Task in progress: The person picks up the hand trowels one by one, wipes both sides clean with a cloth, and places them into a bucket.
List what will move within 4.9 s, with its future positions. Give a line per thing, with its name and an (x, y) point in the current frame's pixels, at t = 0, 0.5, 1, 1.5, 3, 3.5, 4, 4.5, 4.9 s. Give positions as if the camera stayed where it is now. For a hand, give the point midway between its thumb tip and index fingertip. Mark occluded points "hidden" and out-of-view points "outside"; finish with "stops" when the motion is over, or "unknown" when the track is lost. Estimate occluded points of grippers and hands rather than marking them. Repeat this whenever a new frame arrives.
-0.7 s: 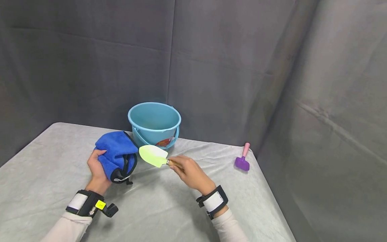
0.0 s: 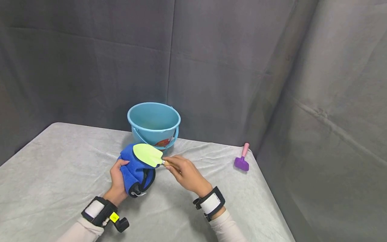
blue cloth with black trim: (136, 173) (141, 177) (140, 177) (131, 171) (120, 159) (134, 172) (141, 179) stops
left hand: (136, 156) (139, 157) (138, 156) (131, 150) (118, 143) (133, 153) (140, 158) stops

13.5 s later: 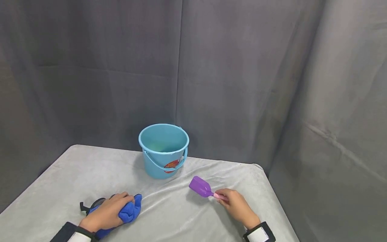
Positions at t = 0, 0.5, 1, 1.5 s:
blue cloth with black trim: hidden (125, 204) (144, 198) (155, 201)
purple trowel with pink handle: hidden (190, 197) (171, 203) (176, 197)

